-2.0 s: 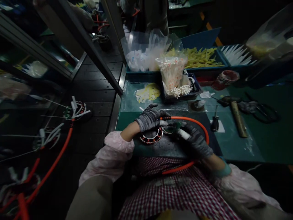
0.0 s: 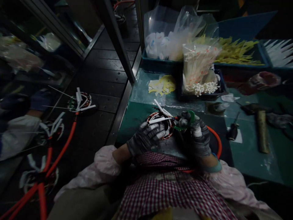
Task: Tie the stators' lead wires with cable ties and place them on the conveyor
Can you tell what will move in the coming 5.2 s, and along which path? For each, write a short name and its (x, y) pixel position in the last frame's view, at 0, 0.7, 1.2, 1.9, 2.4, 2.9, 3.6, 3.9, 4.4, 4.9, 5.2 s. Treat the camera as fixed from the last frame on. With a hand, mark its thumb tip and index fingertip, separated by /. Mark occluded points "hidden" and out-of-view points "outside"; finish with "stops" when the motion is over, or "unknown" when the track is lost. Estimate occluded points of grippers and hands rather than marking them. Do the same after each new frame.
stator with orange cable: (160, 126) (157, 125) (160, 133) (167, 136) (168, 137) (176, 136) (171, 129) (164, 123) stops
white cable tie: hidden hidden hidden hidden hidden hidden hidden hidden (201, 93) (189, 135) (181, 142)
left hand: (161, 144)/(166, 135) (142, 129)/(145, 121) (155, 149)/(155, 122) (164, 146)/(167, 127) (175, 153)/(167, 127) (174, 144)/(172, 122) (171, 139)/(170, 115) (160, 127)/(162, 115) (160, 137)/(167, 131) (168, 138)/(166, 131) (170, 134)/(168, 128)
right hand: (184, 121)/(179, 114) (153, 131)/(152, 126) (157, 145)/(153, 141) (169, 142)/(166, 128) (170, 142)/(171, 129) (180, 143)/(174, 136) (175, 135)/(168, 130) (172, 121)/(166, 119) (200, 90)/(202, 89) (208, 128)/(208, 124) (205, 145)/(206, 146)

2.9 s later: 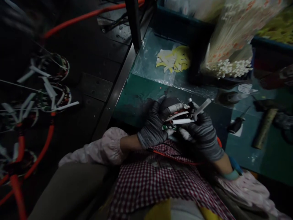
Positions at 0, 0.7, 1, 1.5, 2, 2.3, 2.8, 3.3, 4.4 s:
stator with orange cable: (178, 120) (174, 113) (168, 105) stops
white cable tie: hidden hidden hidden (221, 75) (197, 122) (185, 128) (171, 117) (175, 119) (173, 115)
left hand: (174, 129)/(179, 105) (172, 123)/(177, 97) (161, 109)/(167, 95) (160, 119)/(168, 114) (168, 121)/(168, 114) (172, 118)/(171, 111) (173, 119)/(172, 114) (173, 119)/(173, 113) (172, 120)/(170, 115)
right hand: (179, 128)/(175, 121) (177, 120)/(170, 114) (178, 104)/(171, 101) (222, 71)/(225, 71) (224, 118)/(224, 113) (212, 134)/(213, 136) (174, 114)/(171, 107) (174, 113)/(170, 110) (176, 127)/(168, 126)

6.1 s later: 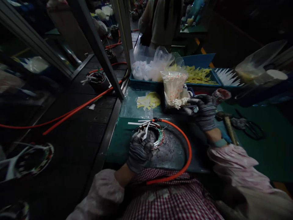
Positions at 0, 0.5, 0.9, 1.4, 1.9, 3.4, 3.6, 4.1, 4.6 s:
small glue bottle: (195, 118) (195, 118) (195, 118) (195, 118) (195, 118) (195, 118) (195, 118) (204, 118) (213, 118)
white cable tie: (183, 105) (193, 104) (163, 148) (155, 149) (157, 148) (152, 142) (157, 140) (157, 151) (156, 149)
right hand: (184, 106)/(187, 100) (199, 103)/(200, 103) (185, 138)/(186, 138) (159, 155)/(158, 151) (155, 139)/(152, 138) (154, 145)/(151, 147) (159, 129)/(155, 129) unknown

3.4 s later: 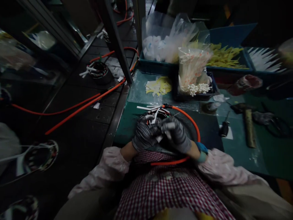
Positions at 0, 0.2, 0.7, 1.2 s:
stator with orange cable: (155, 122) (155, 124) (159, 122) (161, 121)
small glue bottle: (212, 106) (212, 106) (223, 108) (234, 109)
white cable tie: (160, 128) (165, 127) (164, 138) (162, 135)
right hand: (163, 131)/(159, 133) (168, 116)/(165, 115) unknown

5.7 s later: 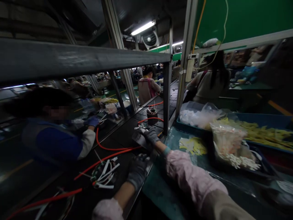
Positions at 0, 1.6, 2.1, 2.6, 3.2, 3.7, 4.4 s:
stator with orange cable: hidden (206, 187) (203, 196) (194, 191) (196, 193) (201, 191) hidden
left hand: (145, 166)/(149, 160) outside (192, 209)/(205, 211) (187, 189)/(187, 190) (219, 201)/(222, 188) (224, 192)/(223, 179) (185, 143)/(181, 140)

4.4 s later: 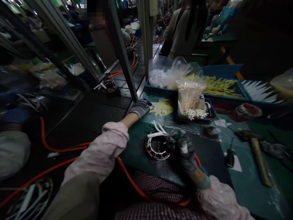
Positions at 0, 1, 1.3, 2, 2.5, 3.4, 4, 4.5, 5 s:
stator with orange cable: hidden (158, 146) (159, 145) (159, 146) (157, 145) (162, 156) (168, 157) (170, 156) (178, 159)
small white label: hidden (157, 106) (156, 98) (160, 154) hidden hidden hidden hidden hidden
left hand: (153, 108)/(151, 106) (157, 111)/(158, 109) (153, 104)/(153, 102) (157, 158)/(161, 152) (150, 164)/(158, 160) (156, 172)/(157, 143) (160, 167)/(172, 146) (173, 169)/(166, 145) (174, 165)/(180, 146)

